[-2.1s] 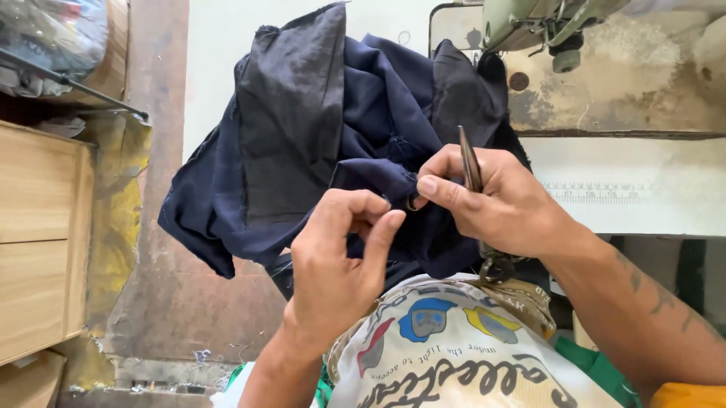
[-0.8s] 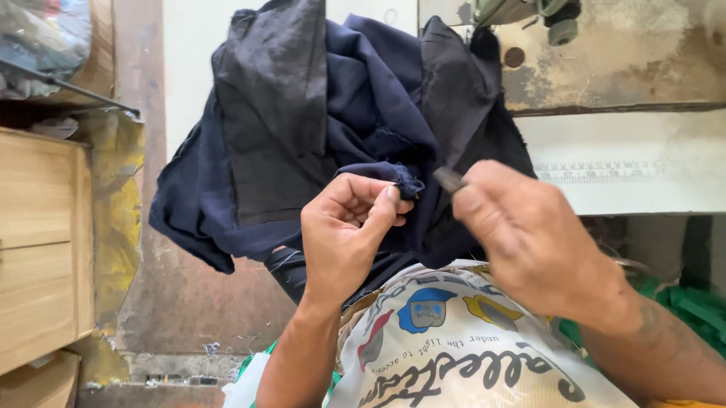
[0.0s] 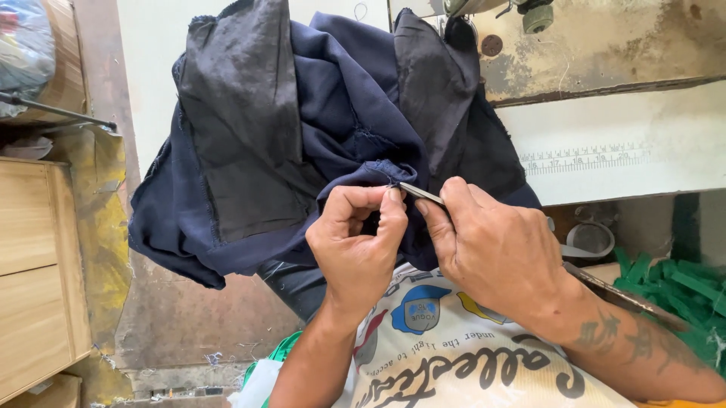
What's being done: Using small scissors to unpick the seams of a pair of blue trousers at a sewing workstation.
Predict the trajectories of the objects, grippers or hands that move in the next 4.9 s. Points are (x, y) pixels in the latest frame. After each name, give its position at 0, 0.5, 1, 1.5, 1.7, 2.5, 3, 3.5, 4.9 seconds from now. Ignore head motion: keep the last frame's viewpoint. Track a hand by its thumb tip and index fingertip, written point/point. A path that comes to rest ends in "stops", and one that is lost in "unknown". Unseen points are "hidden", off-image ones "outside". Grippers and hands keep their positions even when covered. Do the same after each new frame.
navy blue trousers: (327, 142) (329, 144) (327, 143) (317, 142) (313, 147) (303, 151) (298, 156) (283, 158) (299, 151)
metal scissors: (434, 198) (428, 199) (425, 197) (478, 170) (461, 178) (464, 181) (445, 192) (448, 180) (468, 182)
left hand: (395, 194)/(389, 198) (389, 193)/(387, 205) (388, 194)/(383, 204) (384, 204)/(379, 213) (367, 210)/(365, 215) (350, 219)/(362, 226) (378, 219)/(351, 219) (363, 191)/(341, 201) (371, 207)/(371, 190)
right hand: (423, 208)/(457, 211) (414, 210)/(448, 214) (411, 208)/(443, 214) (419, 192)/(442, 185) (396, 189)/(402, 207) (402, 192)/(420, 211) (390, 203)/(403, 222) (396, 200)/(428, 215) (397, 209)/(402, 208)

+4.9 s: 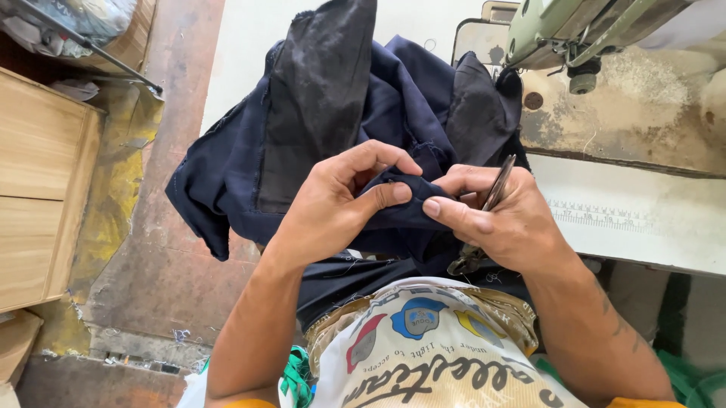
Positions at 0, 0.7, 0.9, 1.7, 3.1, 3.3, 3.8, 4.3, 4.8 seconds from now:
metal scissors: (495, 195) (496, 190) (502, 183) (506, 206) (496, 224) (493, 233) (483, 221) (480, 194) (471, 190)
left hand: (413, 189)/(416, 176) (401, 179)/(385, 167) (415, 200)/(392, 162) (389, 210)/(413, 197) (413, 229)/(391, 224) (408, 222)/(396, 212) (408, 197)/(405, 196) (397, 172)/(398, 170) (396, 150)/(404, 155)
right hand: (427, 204)/(431, 204) (426, 200)/(431, 203) (432, 197)/(436, 200) (431, 217)/(442, 212) (427, 212)/(427, 201) (429, 213)/(428, 204) (421, 217)/(419, 209) (423, 199)/(420, 191) (420, 176)/(417, 167)

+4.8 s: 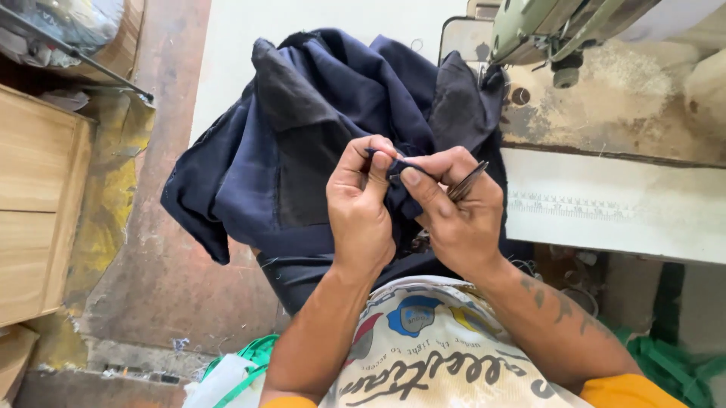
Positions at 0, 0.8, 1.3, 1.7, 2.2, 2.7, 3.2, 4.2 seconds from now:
navy blue trousers: (346, 130) (345, 131) (352, 127) (351, 119) (350, 144) (359, 153) (362, 153) (362, 144)
metal scissors: (463, 187) (458, 196) (461, 195) (485, 201) (486, 186) (470, 256) (460, 250) (476, 231)
left hand: (387, 148)/(394, 153) (406, 162)/(410, 160) (382, 147)/(388, 152) (386, 148)/(396, 168) (390, 225)/(389, 223) (409, 246)/(402, 246) (408, 237)/(411, 253) (421, 214)/(412, 215)
right hand: (412, 174)/(408, 166) (410, 190)/(409, 180) (411, 190)/(413, 174) (422, 213)/(412, 202) (491, 202)/(457, 186) (457, 274)/(508, 279) (450, 269)/(503, 273) (423, 243)/(437, 247)

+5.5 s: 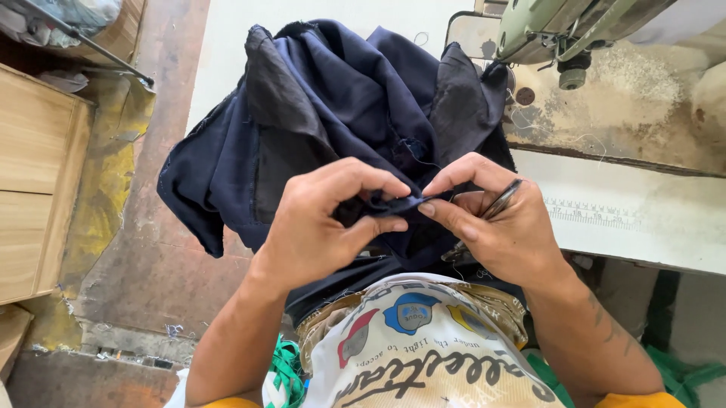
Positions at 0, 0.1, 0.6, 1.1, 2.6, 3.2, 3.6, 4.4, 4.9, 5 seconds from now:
navy blue trousers: (346, 136) (346, 139) (346, 141) (341, 142) (343, 143) (345, 141) (350, 149) (346, 154) (346, 150) (348, 148)
metal scissors: (498, 204) (494, 203) (495, 228) (489, 238) (480, 227) (482, 228) (494, 239) (514, 253) (504, 256) (512, 252)
left hand: (405, 213)/(403, 187) (402, 213)/(399, 188) (391, 233)/(397, 243) (376, 246)/(392, 265) (384, 223)/(380, 193) (394, 227)/(390, 212) (389, 254)/(393, 271) (409, 246)/(408, 237) (405, 241)/(402, 239) (403, 238)/(403, 233)
right hand: (422, 206)/(429, 200) (420, 208)/(422, 199) (426, 209)/(437, 217) (430, 216)/(443, 220) (410, 230)/(415, 224) (412, 231)/(411, 223) (497, 239)/(455, 221) (450, 243)/(441, 231) (462, 229)/(476, 206) (463, 226)/(470, 203)

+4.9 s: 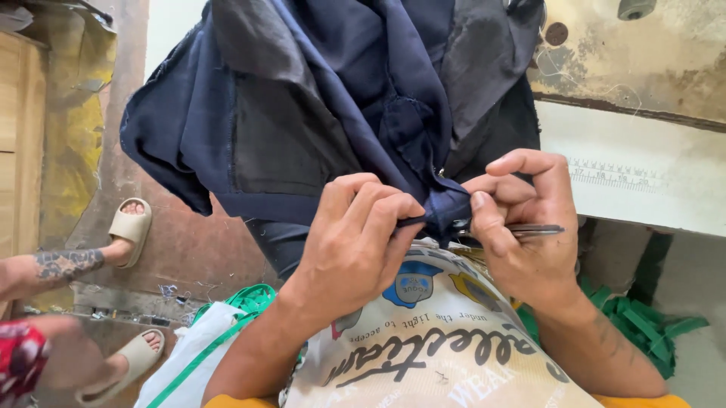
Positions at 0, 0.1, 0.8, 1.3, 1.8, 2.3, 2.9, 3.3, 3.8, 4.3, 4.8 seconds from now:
navy blue trousers: (340, 102) (344, 99) (345, 103) (350, 100) (350, 101) (349, 100) (348, 105) (344, 112) (349, 112) (359, 120) (362, 119)
metal scissors: (526, 230) (536, 226) (542, 227) (529, 239) (529, 244) (531, 242) (523, 252) (514, 258) (492, 268) (511, 252) (478, 246)
left hand: (414, 215)/(410, 212) (410, 212)/(412, 206) (413, 216)/(415, 203) (409, 201)/(410, 204) (411, 213)/(407, 209) (438, 276)/(414, 215) (421, 245)/(422, 250) (421, 256)/(414, 241) (415, 234)/(404, 221) (431, 244)/(423, 234) (428, 234)/(411, 228)
right hand: (478, 198)/(496, 171) (479, 196)/(490, 168) (459, 213)/(482, 165) (459, 219)/(478, 177) (453, 227)/(475, 175) (449, 228)/(481, 169) (444, 235)/(471, 199) (437, 237)/(469, 203) (478, 295)/(457, 266) (494, 262)/(495, 276) (467, 255)/(501, 278)

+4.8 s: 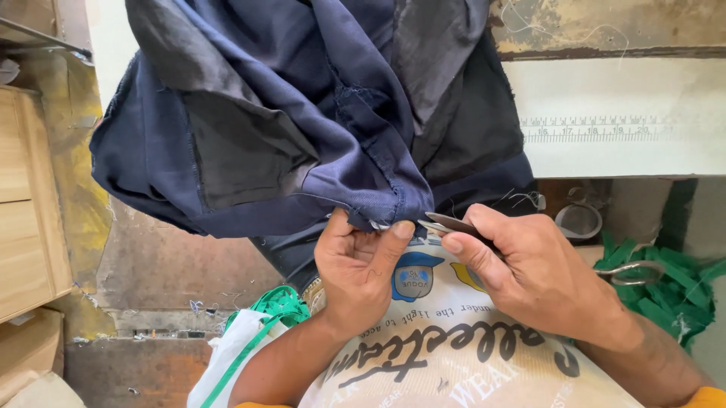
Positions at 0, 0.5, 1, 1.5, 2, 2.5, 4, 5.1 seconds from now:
navy blue trousers: (315, 119) (313, 121) (314, 118) (314, 120) (312, 121) (308, 117) (288, 108) (285, 98)
metal scissors: (463, 229) (460, 230) (460, 227) (460, 233) (457, 229) (489, 214) (436, 215) (469, 155)
left hand: (405, 226)/(388, 222) (407, 233)/(373, 227) (407, 232)/(363, 239) (401, 237)/(366, 226) (401, 232)/(358, 246) (394, 225)/(371, 201) (368, 248)/(361, 215) (352, 172)/(348, 178)
right hand: (451, 241)/(492, 259) (451, 241)/(500, 258) (453, 241)/(500, 252) (451, 244)/(500, 258) (447, 242)/(495, 253) (458, 225)/(497, 249) (405, 241)/(393, 191) (391, 184)/(398, 181)

